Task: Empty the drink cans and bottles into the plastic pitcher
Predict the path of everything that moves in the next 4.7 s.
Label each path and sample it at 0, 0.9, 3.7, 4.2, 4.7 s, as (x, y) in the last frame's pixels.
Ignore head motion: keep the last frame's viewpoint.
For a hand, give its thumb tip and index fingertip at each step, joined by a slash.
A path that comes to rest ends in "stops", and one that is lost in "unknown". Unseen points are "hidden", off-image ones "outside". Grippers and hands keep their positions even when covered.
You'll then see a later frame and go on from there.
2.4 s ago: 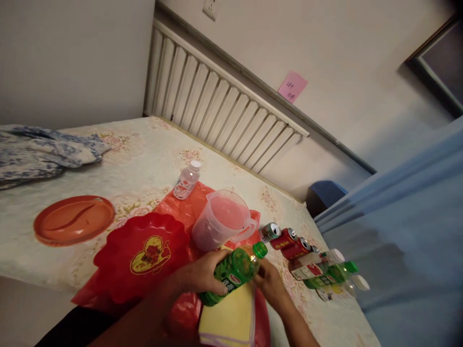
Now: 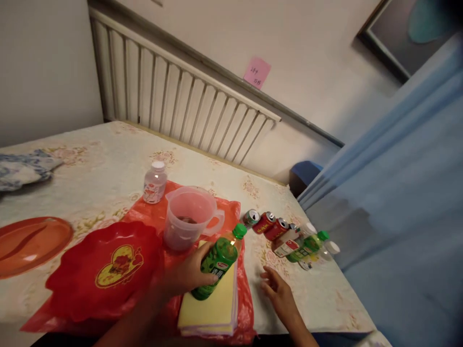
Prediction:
green tea bottle: (217, 263) (276, 232) (277, 237) stops
green bottle cap: (240, 229) (288, 213) (294, 223) stops
clear bottle with white and pink fruit label: (155, 183) (155, 183) (153, 181) (115, 187) (183, 278)
white bottle cap: (158, 166) (158, 166) (154, 166) (103, 162) (173, 253)
left hand: (214, 279)/(222, 244) (278, 241)/(274, 225) (162, 188)/(141, 176) (130, 189)/(103, 188) (190, 286)/(167, 269)
right hand: (262, 282)/(262, 268) (286, 285)/(281, 286) unknown

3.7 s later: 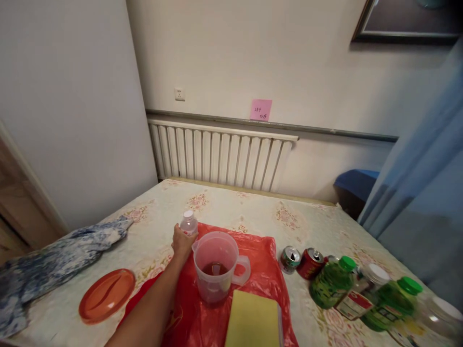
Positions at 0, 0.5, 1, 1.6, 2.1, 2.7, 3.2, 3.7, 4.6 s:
translucent plastic pitcher: (216, 267) (216, 267) (216, 267) (216, 267) (216, 267) (216, 267) (216, 267) (216, 267) (270, 294)
clear bottle with white and pink fruit label: (189, 227) (161, 240) (211, 345) outside outside outside outside outside outside
white bottle cap: (188, 214) (153, 222) (197, 307) outside outside outside (276, 340) (270, 342) (270, 342)
left hand: (197, 232)/(181, 224) (171, 239)/(154, 241) outside/(198, 326) outside outside outside outside outside outside

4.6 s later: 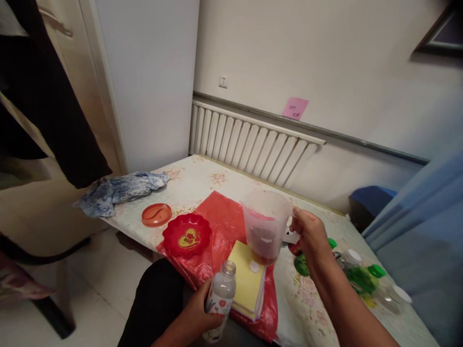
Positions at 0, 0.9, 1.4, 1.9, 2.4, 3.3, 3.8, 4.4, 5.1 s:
translucent plastic pitcher: (265, 227) (315, 304) (324, 309) (324, 309) (325, 310) (325, 309) (324, 309) (301, 301) (234, 213)
clear bottle with white and pink fruit label: (220, 301) (244, 301) (248, 307) (248, 310) (248, 312) (247, 315) (246, 315) (242, 308) (223, 295)
left hand: (220, 320)/(224, 279) (235, 325)/(242, 284) (238, 328)/(247, 290) (237, 332)/(247, 293) (239, 333)/(247, 294) (237, 337)/(246, 297) (236, 339)/(245, 298) (231, 334)/(240, 291) (218, 320)/(225, 279)
right hand: (294, 208)/(297, 224) (330, 276)/(351, 296) (328, 282)/(351, 302) (326, 285)/(353, 302) (324, 288)/(347, 303) (322, 287)/(347, 301) (321, 287)/(347, 300) (318, 271)/(339, 291) (259, 208)/(259, 216)

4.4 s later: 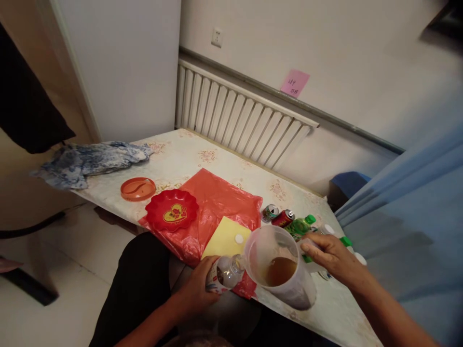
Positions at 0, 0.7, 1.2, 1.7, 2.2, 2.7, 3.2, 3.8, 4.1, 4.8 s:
translucent plastic pitcher: (280, 267) (221, 189) (218, 192) stops
clear bottle with white and pink fruit label: (224, 275) (207, 264) (204, 263) (211, 266) (221, 272) (228, 274) (252, 254) (277, 223) stops
white bottle cap: (239, 238) (239, 238) (239, 238) (237, 239) (240, 254) (247, 258) (264, 234) (282, 211) stops
left hand: (213, 295)/(223, 260) (201, 285)/(209, 251) (200, 283)/(206, 250) (205, 288)/(212, 254) (213, 294)/(222, 261) (221, 295)/(229, 261) (253, 264)/(254, 237) (278, 231)/(275, 216) (279, 226)/(276, 213) (274, 230)/(270, 220)
right hand: (299, 242)/(315, 258) (247, 184)/(247, 193) (242, 202)/(240, 202) (236, 243)/(234, 238) (242, 262)/(234, 251) (247, 267)/(240, 253) (286, 260)/(284, 248) (289, 273)/(284, 272) stops

